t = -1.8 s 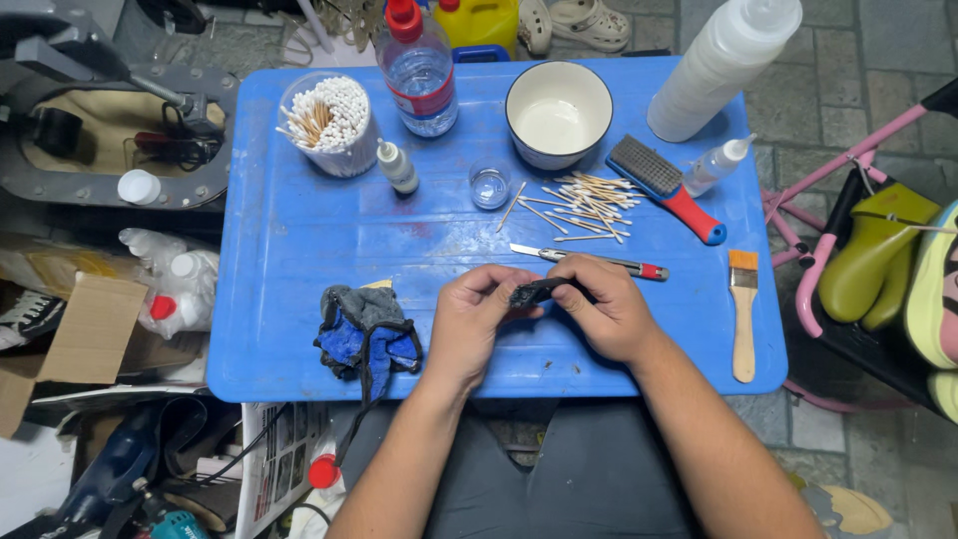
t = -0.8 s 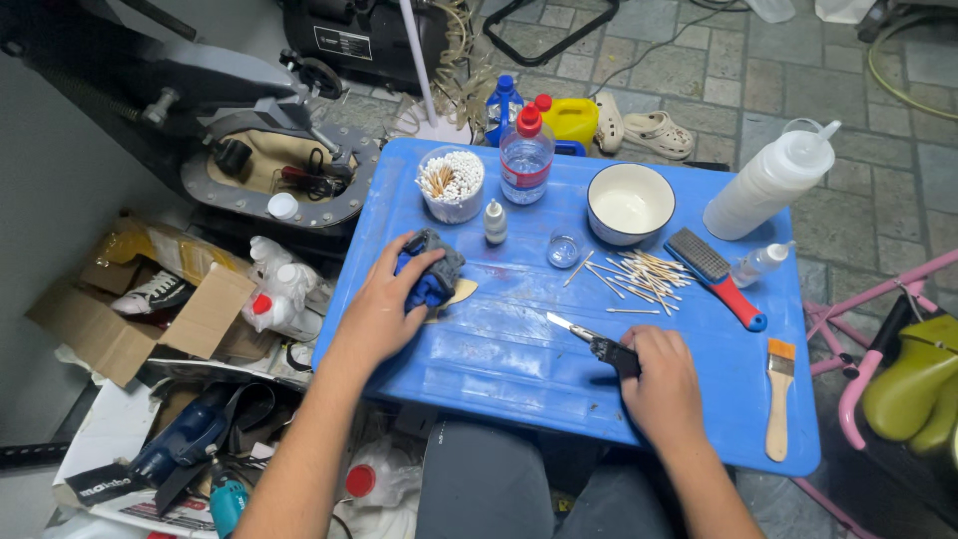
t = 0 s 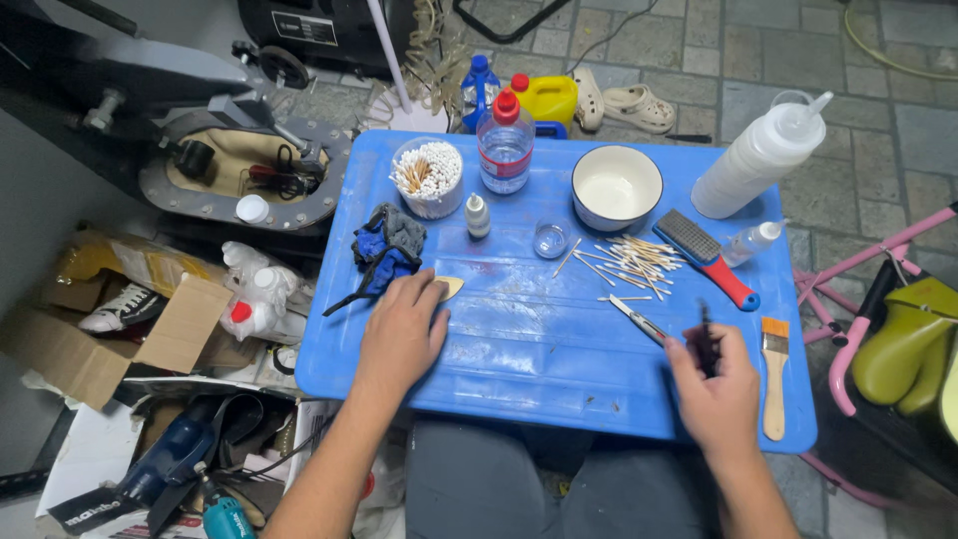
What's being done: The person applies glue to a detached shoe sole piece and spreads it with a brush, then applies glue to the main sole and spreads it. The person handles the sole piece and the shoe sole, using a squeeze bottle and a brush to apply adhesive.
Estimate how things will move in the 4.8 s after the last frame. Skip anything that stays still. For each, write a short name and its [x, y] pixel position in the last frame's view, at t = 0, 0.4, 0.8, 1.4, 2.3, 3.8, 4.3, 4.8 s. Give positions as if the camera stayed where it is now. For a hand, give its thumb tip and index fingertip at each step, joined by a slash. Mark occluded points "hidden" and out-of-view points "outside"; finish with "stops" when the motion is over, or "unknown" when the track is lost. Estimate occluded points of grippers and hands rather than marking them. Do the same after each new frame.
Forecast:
black glue brush: [705, 343] [849, 205] [856, 240] [714, 333] [665, 316] [720, 306] [725, 307] [717, 311]
pale yellow sole piece: [448, 287] [520, 324] hidden hidden [511, 349] [538, 343] [539, 339] [534, 334]
large white squeeze bottle: [757, 160] [757, 160] [769, 143] [756, 250] [619, 303] [649, 279] [642, 285] [635, 295]
left hand: [444, 313]/[441, 286] [529, 334]/[518, 304] [757, 177]/[734, 94] [732, 308]/[704, 185] [509, 332]/[506, 315] [519, 332]/[544, 318] [513, 339]/[537, 308] [505, 341]/[530, 305]
right hand: [671, 343]/[692, 339] [768, 210]/[808, 203] [789, 221]/[811, 251] [762, 330]/[691, 326] [634, 317]/[628, 277] [637, 302]/[690, 252] [628, 313]/[677, 263] [622, 328]/[661, 268]

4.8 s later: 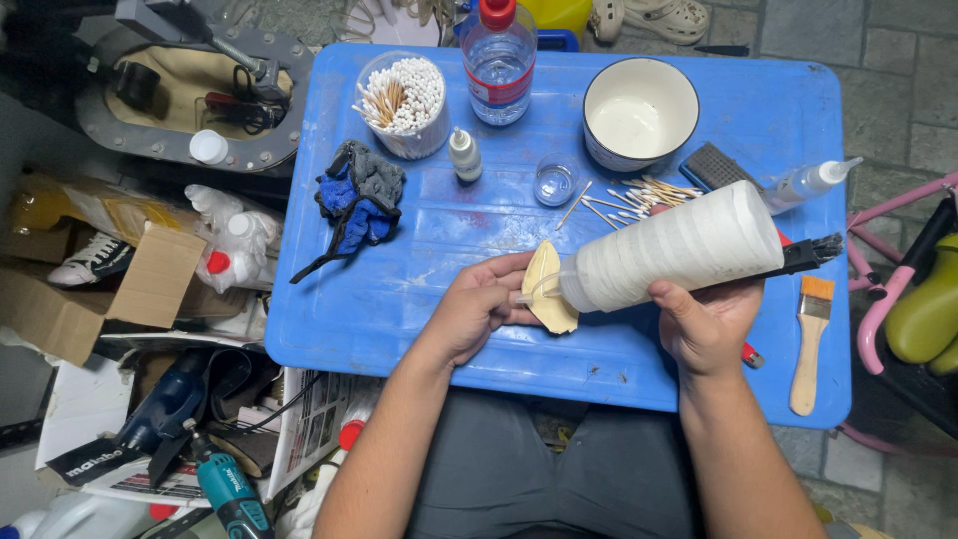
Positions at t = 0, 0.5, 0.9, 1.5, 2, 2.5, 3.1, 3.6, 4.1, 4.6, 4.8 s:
black glue brush: [771, 266] [773, 273] [771, 286] [782, 261] [778, 81] [762, 108] [724, 234] [668, 227] [615, 244] [641, 236] [630, 234]
large white squeeze bottle: [674, 250] [679, 257] [679, 272] [752, 210] [799, 15] [780, 46] [752, 64] stops
left hand: [516, 297]/[543, 256] [514, 278]/[544, 250] [518, 262]/[549, 253] [527, 271]/[556, 264] [528, 274]/[555, 261] stops
right hand: [653, 286]/[703, 215] [663, 291]/[712, 214] [665, 307]/[715, 229] [821, 231]/[789, 186] [826, 29]/[747, 38] [799, 64]/[724, 80] [753, 231]/[728, 239] [709, 210]/[695, 209] [627, 234]/[625, 223] [651, 226]/[652, 217] [630, 239]/[648, 220]

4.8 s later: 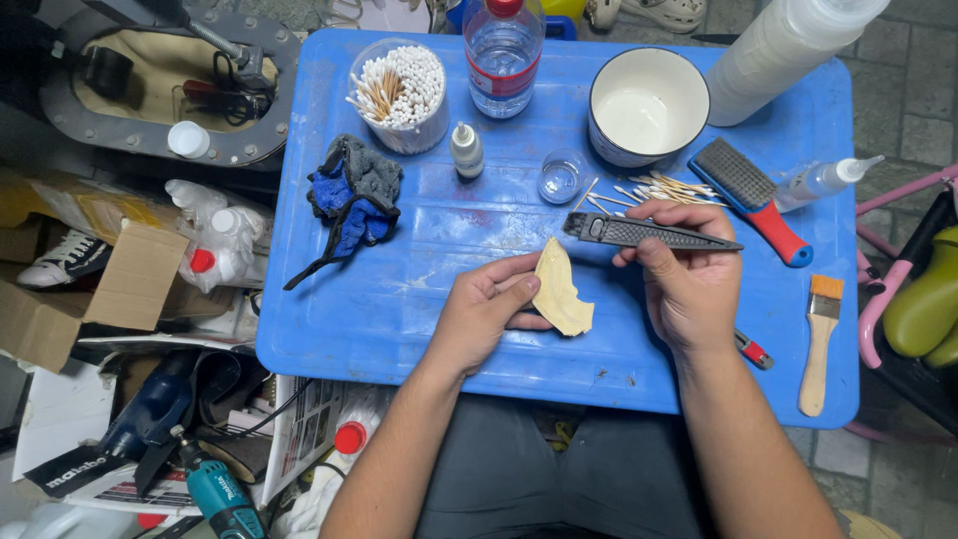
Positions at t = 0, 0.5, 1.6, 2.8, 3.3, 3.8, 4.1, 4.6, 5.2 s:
black glue brush: [648, 234] [631, 250] [652, 247] [643, 251] [642, 263] [665, 252] [653, 254] [688, 246] [666, 252]
pale yellow sole piece: [560, 290] [562, 295] [561, 285] [557, 274] [556, 273] [557, 270] [556, 268] [546, 258] [543, 257]
left hand: [535, 279]/[549, 256] [538, 281]/[552, 258] [535, 276]/[548, 252] [529, 268]/[540, 244] [529, 267]/[539, 242] [528, 264]/[538, 239] [527, 264]/[537, 239] [520, 261]/[517, 223] [517, 259]/[517, 229]
right hand: [648, 239]/[667, 219] [625, 244]/[631, 237] [635, 244]/[652, 249] [630, 249]/[652, 253] [633, 258]/[654, 260] [646, 250]/[667, 252] [648, 248]/[656, 244] [680, 236]/[691, 239] [658, 244]/[678, 255]

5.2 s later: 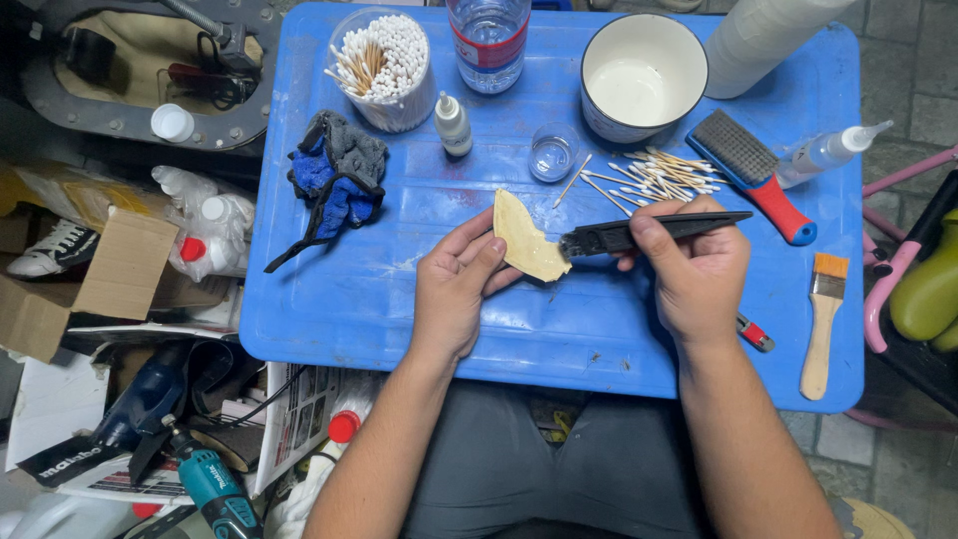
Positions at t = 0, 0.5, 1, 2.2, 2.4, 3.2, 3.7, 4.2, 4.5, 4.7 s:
black glue brush: [651, 231] [685, 219] [656, 229] [651, 225] [673, 222] [671, 226] [659, 229] [644, 258] [605, 278] [608, 276]
pale yellow sole piece: [527, 240] [513, 217] [523, 236] [539, 248] [543, 247] [532, 237] [525, 226] [521, 228] [542, 236] [548, 238]
left hand: [499, 241]/[501, 211] [493, 225]/[483, 195] [524, 257]/[510, 229] [546, 265]/[542, 239] [547, 266]/[543, 240] [536, 253]/[535, 231] [528, 247]/[526, 223] [526, 253]/[515, 228] [546, 261]/[534, 233] [521, 265]/[541, 240]
right hand: [643, 222]/[663, 233] [694, 207]/[704, 224] [656, 218]/[669, 236] [648, 216]/[663, 229] [670, 210]/[682, 229] [659, 213]/[667, 226] [650, 217]/[656, 231] [629, 230]/[619, 222] [579, 265]/[569, 261] [580, 261]/[572, 262]

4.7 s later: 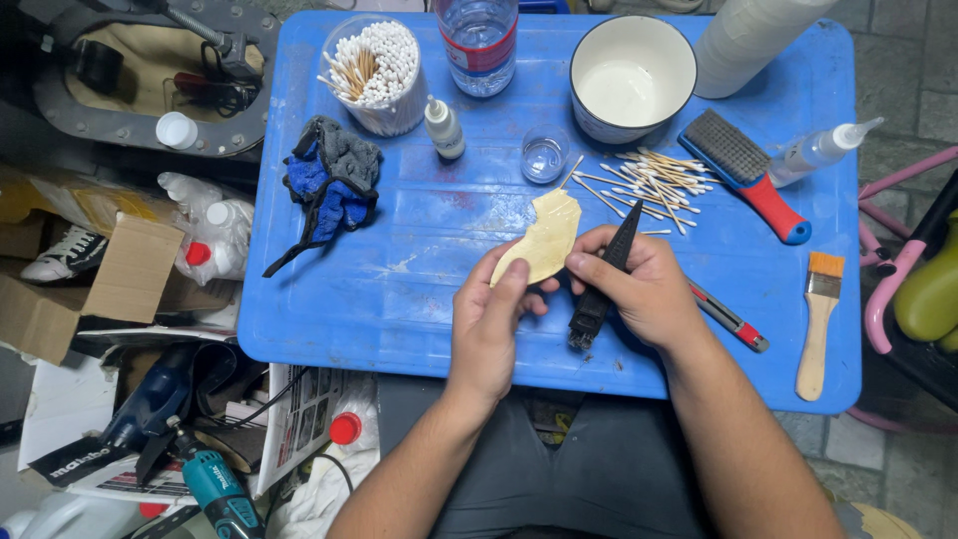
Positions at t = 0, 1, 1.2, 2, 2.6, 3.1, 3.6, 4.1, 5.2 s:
black glue brush: [605, 277] [763, 111] [744, 92] [738, 174] [678, 200] [675, 204] [661, 213] [645, 216] [738, 137]
pale yellow sole piece: [543, 240] [517, 235] [515, 241] [519, 244] [523, 250] [524, 249] [512, 245] [509, 244] [518, 244]
large white squeeze bottle: [756, 33] [756, 33] outside [758, 78] [651, 132] [643, 142] [621, 161] [601, 175] [781, 13]
left hand: [517, 266]/[537, 241] [431, 224]/[509, 207] [438, 225]/[507, 209] [450, 226]/[512, 209] [453, 229]/[515, 215] [449, 230]/[512, 214] [443, 228]/[503, 207] stops
right hand: [577, 262]/[569, 263] [884, 9]/outside [841, 7]/outside [756, 129]/[710, 118] [605, 187]/[634, 155] [599, 199]/[619, 173] [588, 219]/[605, 179] [577, 231]/[589, 183] outside

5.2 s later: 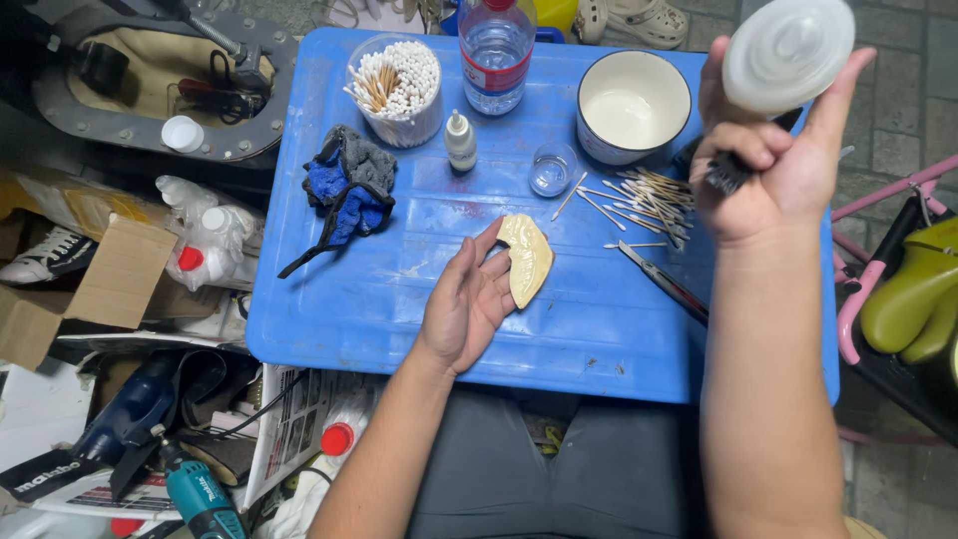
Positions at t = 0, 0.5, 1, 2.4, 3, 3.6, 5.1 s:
black glue brush: [733, 168] [759, 110] [747, 125] [598, 215] [614, 204] [621, 211] [586, 243]
large white squeeze bottle: [781, 63] [783, 52] [784, 62] [770, 79] stops
left hand: [465, 239]/[509, 219] [470, 239]/[515, 225] [480, 244]/[517, 225] [487, 260]/[509, 216] [486, 263]/[508, 221] [481, 266]/[499, 215] [453, 260]/[486, 209]
right hand: [876, 45]/[768, 51] [836, 47]/[729, 42] [851, 59]/[760, 50] [582, 217]/[586, 207] [597, 201]/[602, 190] [603, 212]/[610, 199] [569, 250]/[578, 234]

